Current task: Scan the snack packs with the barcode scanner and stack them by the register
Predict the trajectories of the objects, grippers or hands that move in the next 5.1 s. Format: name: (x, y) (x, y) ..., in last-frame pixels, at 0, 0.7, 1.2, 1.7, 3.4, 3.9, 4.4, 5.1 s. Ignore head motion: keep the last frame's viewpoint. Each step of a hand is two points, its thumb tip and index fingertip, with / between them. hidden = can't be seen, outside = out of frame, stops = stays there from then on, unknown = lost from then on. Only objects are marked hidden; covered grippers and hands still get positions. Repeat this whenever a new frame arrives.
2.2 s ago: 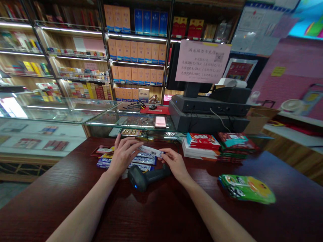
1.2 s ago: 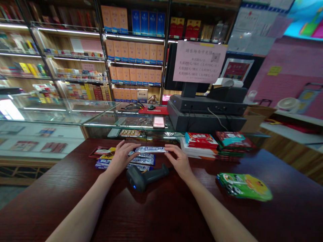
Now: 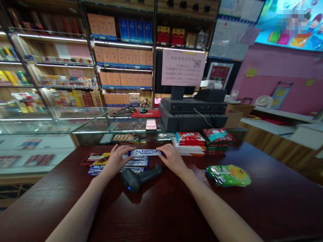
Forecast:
blue and white candy stick pack: (145, 153) (173, 154) (187, 159) (193, 163) (213, 160) stops
left hand: (133, 155)/(135, 149) (157, 155)/(159, 153) (173, 160)/(175, 159) (180, 161)/(180, 162) (196, 165)/(200, 158) (196, 165)/(200, 157) (190, 163)/(196, 156) (160, 156)/(167, 155)
right hand: (161, 155)/(156, 150) (187, 157)/(183, 156) (201, 160)/(197, 160) (205, 160)/(198, 163) (225, 158)/(219, 155) (226, 157)/(220, 156) unknown

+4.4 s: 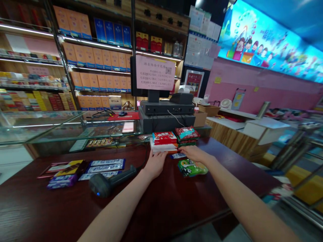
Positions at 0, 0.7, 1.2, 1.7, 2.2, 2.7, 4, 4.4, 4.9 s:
blue and white candy stick pack: (107, 162) (107, 162) (107, 162) (107, 162) (103, 162) (109, 160) (112, 155) stops
left hand: (163, 160)/(168, 153) (134, 157)/(141, 155) (110, 156)/(120, 153) (99, 159)/(106, 157) (90, 164)/(98, 161) (98, 164)/(103, 160) (100, 159)/(101, 159) stops

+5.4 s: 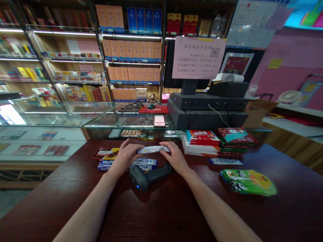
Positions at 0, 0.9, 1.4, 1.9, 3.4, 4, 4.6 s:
blue and white candy stick pack: (152, 149) (147, 144) (140, 141) (139, 141) (137, 139) (142, 140) (145, 141)
left hand: (142, 154)/(144, 147) (134, 148)/(137, 141) (128, 146)/(130, 140) (127, 146)/(130, 140) (126, 145)/(128, 139) (129, 146)/(130, 139) (133, 148)/(135, 140)
right hand: (162, 150)/(159, 145) (164, 149)/(161, 144) (154, 183)/(150, 168) (155, 186)/(147, 171) (152, 186)/(145, 171) (159, 155)/(156, 152) (164, 153)/(157, 143)

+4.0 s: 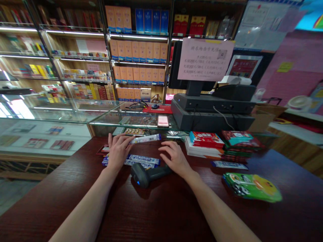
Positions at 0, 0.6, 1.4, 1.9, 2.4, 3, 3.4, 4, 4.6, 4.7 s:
blue and white candy stick pack: (145, 139) (149, 140) (154, 146) (155, 146) (156, 148) (176, 153) (202, 160) (261, 173) (295, 180) (293, 178)
left hand: (133, 144)/(135, 137) (137, 146)/(139, 139) (139, 145)/(141, 144) (142, 150)/(143, 143) (141, 149)/(142, 143) (148, 146)/(153, 141) (158, 147)/(164, 143) (187, 154)/(191, 150) (211, 163)/(211, 158) (213, 164)/(213, 159)
right hand: (162, 154)/(159, 151) (167, 153)/(160, 142) (167, 151)/(163, 145) (169, 149)/(165, 143) (169, 149)/(165, 144) (179, 149)/(176, 144) (189, 149)/(187, 144) (219, 154)/(215, 148) (245, 162)/(239, 156) (247, 164)/(241, 158)

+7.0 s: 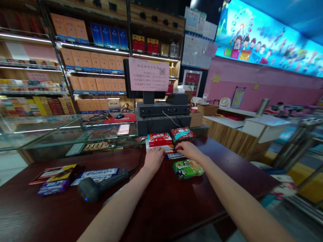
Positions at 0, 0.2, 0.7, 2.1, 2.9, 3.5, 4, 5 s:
blue and white candy stick pack: (100, 172) (100, 172) (100, 172) (100, 172) (105, 167) (107, 160) stops
left hand: (163, 156)/(164, 154) (157, 155)/(158, 153) (140, 155)/(143, 150) (92, 168)/(97, 165) (94, 171)/(97, 169) (93, 164)/(98, 158) (91, 163)/(96, 157) (94, 165)/(97, 158)
right hand: (178, 151)/(175, 151) (174, 151)/(172, 150) (157, 154)/(153, 150) (109, 169)/(110, 172) (118, 164)/(118, 167) (124, 163)/(119, 155) (122, 157)/(119, 156) (120, 157)/(120, 156)

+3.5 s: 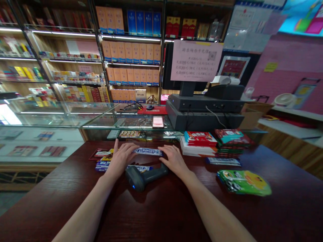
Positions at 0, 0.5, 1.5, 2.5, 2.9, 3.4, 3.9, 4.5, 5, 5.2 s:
blue and white candy stick pack: (148, 151) (149, 149) (148, 151) (136, 145) (136, 145) (136, 146) (136, 145) (139, 145) (146, 150) (146, 151)
black handheld barcode scanner: (144, 177) (144, 177) (144, 177) (143, 178) (144, 168) (146, 165) (141, 179) stops
left hand: (136, 153)/(139, 148) (135, 151)/(139, 147) (137, 154)/(139, 148) (125, 150)/(126, 143) (125, 150)/(126, 143) (125, 149)/(126, 144) (125, 150)/(127, 143) (128, 150)/(129, 143) (132, 153)/(134, 146) (133, 153)/(135, 145)
right hand: (162, 157)/(157, 148) (162, 152)/(159, 150) (161, 151)/(159, 149) (150, 187)/(143, 171) (149, 178)/(145, 163) (149, 174)/(147, 161) (147, 188)/(141, 170) (152, 160)/(150, 157) (160, 150)/(160, 146) (160, 151)/(158, 150)

